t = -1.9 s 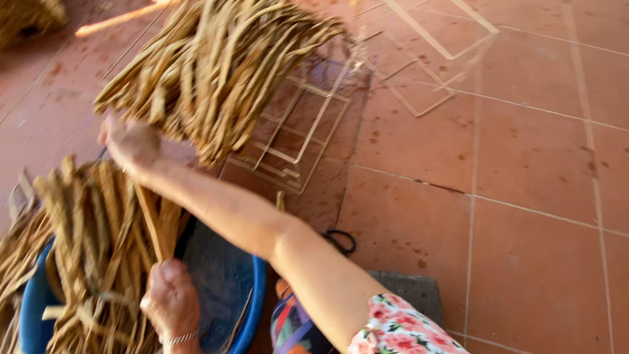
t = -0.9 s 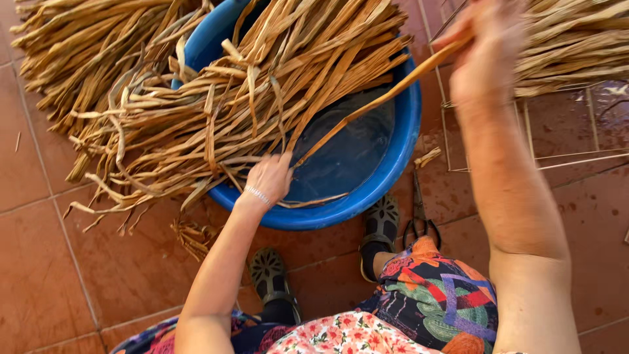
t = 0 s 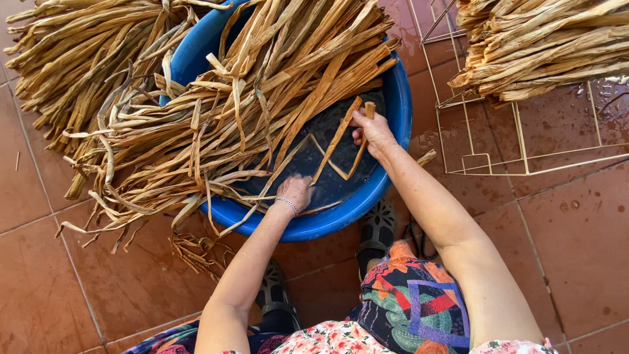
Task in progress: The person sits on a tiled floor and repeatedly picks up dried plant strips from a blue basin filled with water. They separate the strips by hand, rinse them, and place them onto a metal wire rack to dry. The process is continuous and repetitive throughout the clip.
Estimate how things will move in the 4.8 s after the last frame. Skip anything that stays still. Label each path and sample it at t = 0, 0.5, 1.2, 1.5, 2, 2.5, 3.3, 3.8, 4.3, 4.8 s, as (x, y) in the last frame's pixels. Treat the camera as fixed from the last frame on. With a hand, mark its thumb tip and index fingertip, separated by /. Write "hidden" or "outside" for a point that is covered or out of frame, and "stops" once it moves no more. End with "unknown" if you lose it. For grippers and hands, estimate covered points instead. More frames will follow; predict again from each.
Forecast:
bunch of dried plant strips: (358, 157) (349, 124) (384, 90) (403, 65) (416, 62) (355, 144) (359, 167) (353, 174) (350, 148) (380, 104)
left hand: (316, 188)/(313, 182) (337, 121)/(336, 109) (363, 131)/(358, 137) (342, 152)/(335, 159) (281, 175)/(278, 177) (281, 93)/(270, 83) (284, 193)/(284, 185) (334, 135)/(328, 121) (347, 130)/(347, 128) (369, 125)/(360, 129)
right hand: (352, 107)/(349, 110) (337, 109)/(330, 109) outside/(415, 11) outside outside (355, 97)/(351, 98) (360, 126)/(355, 127) (348, 131)/(343, 131) (345, 112)/(333, 114) (409, 52)/(399, 59)

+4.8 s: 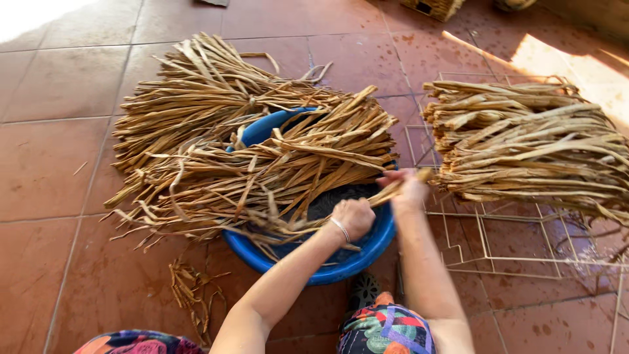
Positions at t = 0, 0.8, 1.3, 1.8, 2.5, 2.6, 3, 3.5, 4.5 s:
bunch of dried plant strips: (381, 197) (394, 169) (391, 218) (387, 252) (377, 214) (380, 205) (392, 171) (426, 161) (381, 211)
left hand: (370, 210)/(362, 212) (306, 232)/(303, 235) (286, 231)/(291, 221) (360, 210)/(354, 206) (378, 191)/(373, 193) (380, 186)/(373, 191) (385, 179)/(378, 182) (390, 197)/(382, 201) (322, 174)/(324, 163)
right hand: (406, 167)/(399, 170) (519, 79)/(509, 81) (443, 152)/(427, 161) (399, 200)/(398, 206) (390, 177)/(379, 175) (392, 167)/(383, 169) (416, 134)/(406, 138) (518, 106)/(505, 107) (429, 156)/(414, 162)

